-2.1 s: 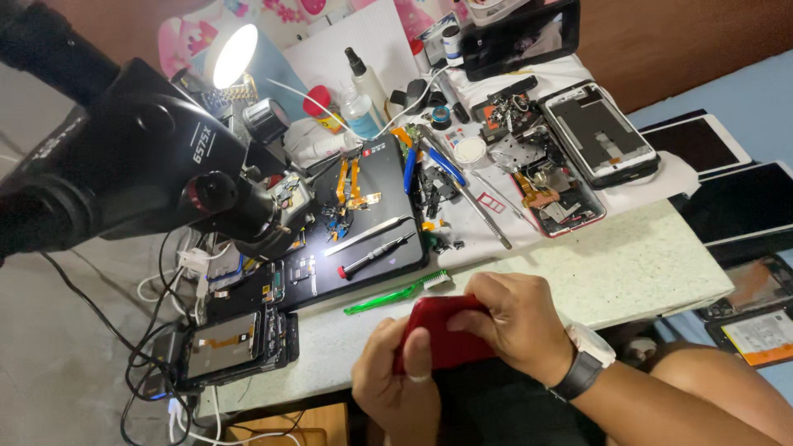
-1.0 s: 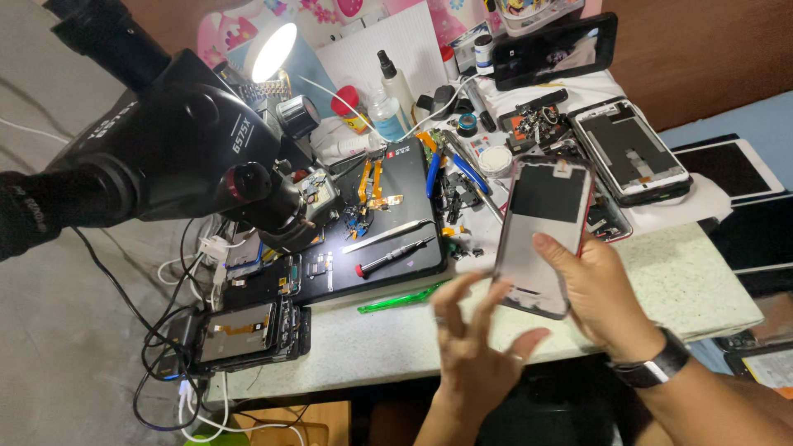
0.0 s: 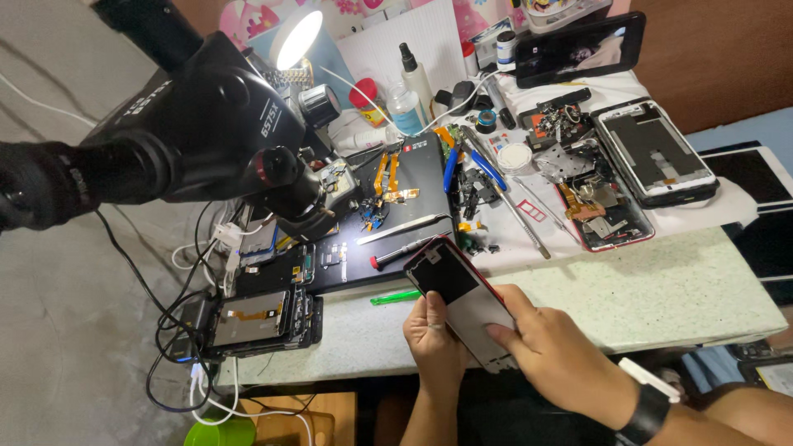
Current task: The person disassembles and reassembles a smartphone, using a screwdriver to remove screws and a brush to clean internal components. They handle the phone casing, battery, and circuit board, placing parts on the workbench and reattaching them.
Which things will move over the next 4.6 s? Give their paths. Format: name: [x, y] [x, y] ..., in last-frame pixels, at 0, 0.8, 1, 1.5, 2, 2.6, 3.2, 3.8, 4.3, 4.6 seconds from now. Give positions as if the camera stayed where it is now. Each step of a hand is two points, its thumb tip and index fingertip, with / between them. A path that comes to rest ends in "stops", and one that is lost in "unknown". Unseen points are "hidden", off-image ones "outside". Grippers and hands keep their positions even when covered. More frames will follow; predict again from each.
red phone back casing: [463, 305] [649, 191] [657, 194] [673, 193] [657, 197] [636, 202] [593, 236] [583, 240] [584, 243] [559, 267]
small red SIM tray: [532, 211] hidden hidden hidden hidden hidden [516, 197] [521, 207] hidden hidden
left hand: [426, 295]/[450, 282] [546, 218]/[539, 216] [546, 221]/[539, 225] [535, 218]/[532, 225] [532, 210]/[533, 217] [537, 211]/[541, 209] [506, 202]/[506, 194] [503, 202]/[506, 196] [498, 203]/[508, 191] [493, 198]/[498, 191]
right hand: [490, 330]/[483, 291] [683, 190]/[677, 211] [695, 191]/[676, 213] [699, 191]/[674, 222] [687, 194]/[657, 227] [662, 199]/[633, 230] [623, 229]/[603, 240] [610, 234]/[606, 252] [615, 236]/[605, 253] [584, 259]/[570, 296]

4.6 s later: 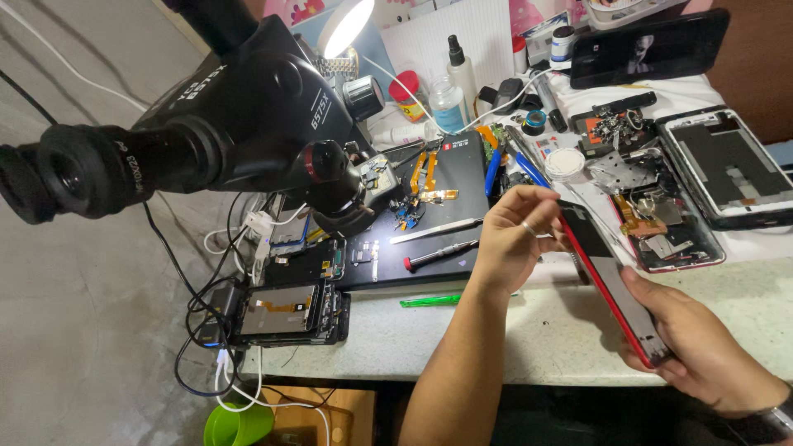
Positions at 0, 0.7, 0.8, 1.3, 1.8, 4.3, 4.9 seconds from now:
red phone back casing: [611, 282] [610, 289] [623, 278] outside [757, 142] [724, 169] [724, 169]
left hand: [546, 204]/[552, 197] [536, 200]/[540, 210] [528, 193]/[547, 201] [540, 189]/[554, 202] [554, 194]/[568, 208] [525, 336]/[520, 335] [485, 312]/[494, 298]
right hand: [637, 276]/[618, 313] [633, 273]/[600, 295] [652, 267]/[620, 282] outside outside unknown

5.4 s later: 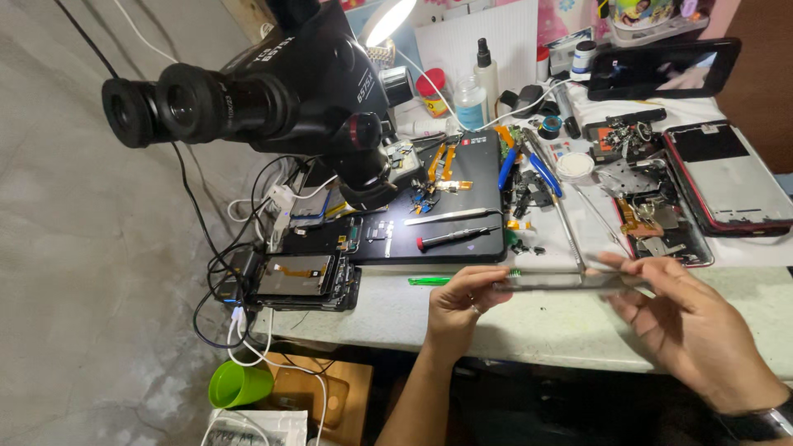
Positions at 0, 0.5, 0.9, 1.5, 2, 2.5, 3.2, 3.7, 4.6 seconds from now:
black phone body with screen and orange flex cables: [572, 281] [573, 289] [575, 293] [592, 262] [592, 268] [592, 271] [591, 270] [591, 269] [567, 260]
left hand: [492, 298]/[497, 276] [501, 303]/[493, 259] [501, 300]/[500, 269] [559, 307]/[549, 263] [558, 313]/[551, 265] [555, 312]/[550, 267] [555, 312]/[549, 265] [553, 311]/[550, 267] [542, 308]/[552, 282]
right hand: [655, 274]/[645, 271] [642, 295]/[640, 239] [619, 302]/[622, 247] [647, 269]/[565, 277] [639, 256]/[555, 280] [636, 261]/[557, 278] [638, 260]/[560, 277] [639, 262]/[562, 271] [567, 313]/[582, 279]

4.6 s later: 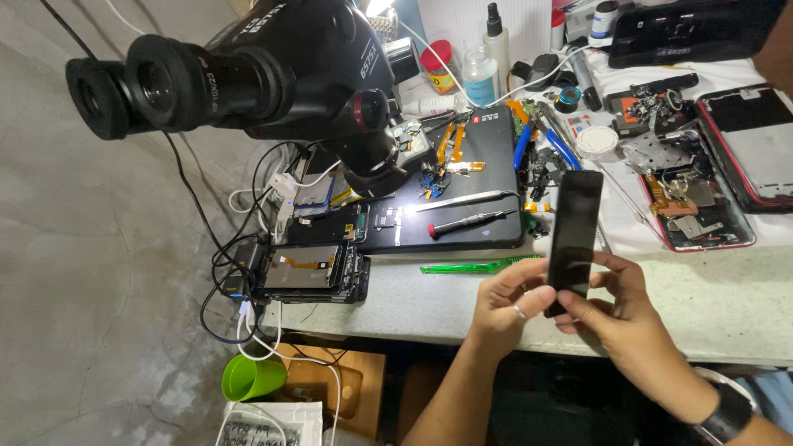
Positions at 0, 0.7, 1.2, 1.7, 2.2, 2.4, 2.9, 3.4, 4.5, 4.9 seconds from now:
black phone body with screen and orange flex cables: [574, 242] [559, 234] [601, 244] [609, 260] [611, 262] [613, 266] [617, 271] [621, 272] [619, 268] [618, 263]
left hand: [550, 293]/[560, 265] [515, 268]/[533, 249] [572, 317]/[572, 280] [582, 334]/[579, 287] [584, 341]/[584, 292] [583, 343]/[584, 299] [585, 343]/[587, 295] [585, 344]/[586, 297] [580, 336]/[581, 291] [570, 330]/[576, 285]
right hand: [575, 296]/[589, 260] [584, 299]/[597, 255] [589, 292]/[611, 228] [642, 273]/[649, 209] [651, 272]/[655, 218] [651, 269]/[659, 223] [659, 275]/[667, 223] [669, 278]/[676, 226] [660, 277]/[668, 219] [658, 273]/[683, 212]

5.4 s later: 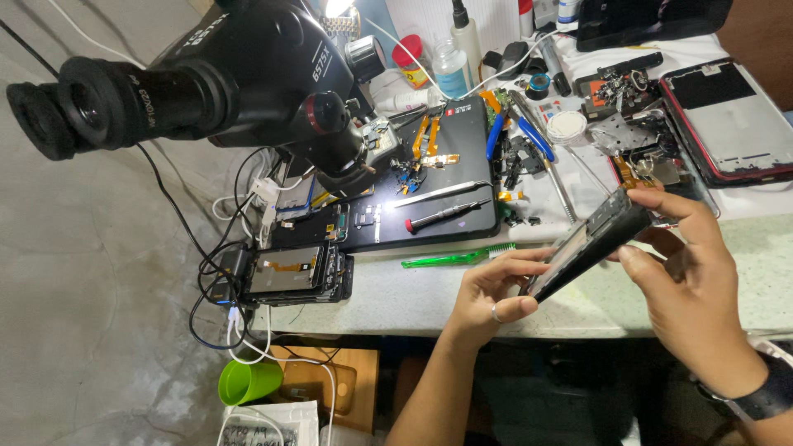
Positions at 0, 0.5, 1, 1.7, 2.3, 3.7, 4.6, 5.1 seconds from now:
black phone body with screen and orange flex cables: [585, 247] [571, 239] [567, 241] [616, 269] [600, 281] [599, 275] stops
left hand: [532, 305]/[544, 269] [528, 299]/[534, 261] [527, 301]/[527, 262] [561, 324]/[545, 253] [555, 327]/[551, 246] [530, 311]/[532, 235] [534, 308]/[543, 242] [535, 307]/[544, 239]
right hand: [623, 253]/[636, 198] [601, 264]/[636, 203] [592, 290]/[664, 213] [662, 315]/[643, 203] [646, 317]/[617, 233] [646, 320]/[628, 241] [669, 315]/[626, 225] [667, 314]/[627, 232]

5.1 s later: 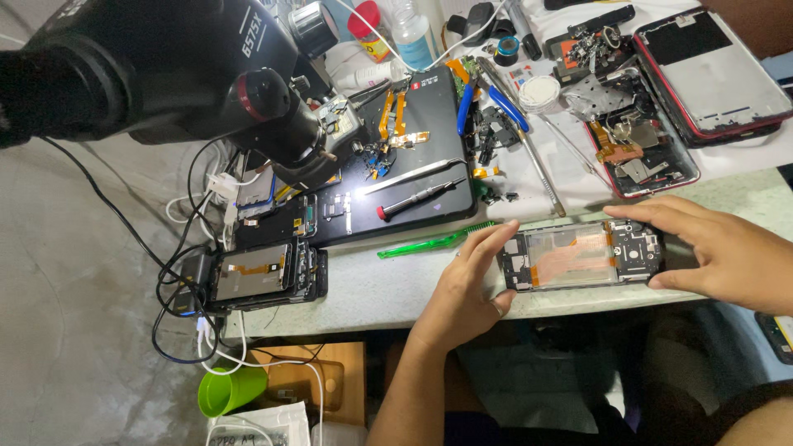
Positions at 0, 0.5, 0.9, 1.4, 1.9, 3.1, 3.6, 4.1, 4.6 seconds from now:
black phone body with screen and orange flex cables: [581, 254] [579, 254] [577, 257] [577, 258] [582, 261] [569, 271] stops
precision screwdriver with red cap: [418, 199] [418, 199] [418, 199] [418, 199] [418, 199] [424, 208] [486, 253] [488, 249] [477, 248]
left hand: [513, 296]/[516, 223] [505, 296]/[515, 224] [506, 300]/[512, 226] [512, 305]/[509, 225] [467, 269]/[460, 248] [397, 248]/[394, 225] [451, 272]/[452, 252] [473, 241]/[445, 219] [481, 255]/[430, 224]
right hand: [650, 288]/[605, 204] [647, 289]/[604, 207] [646, 288]/[602, 209] [646, 292]/[605, 212] [635, 291]/[597, 224] [521, 247]/[527, 232] [538, 260]/[526, 235] [546, 264]/[541, 250] [532, 271]/[530, 262]

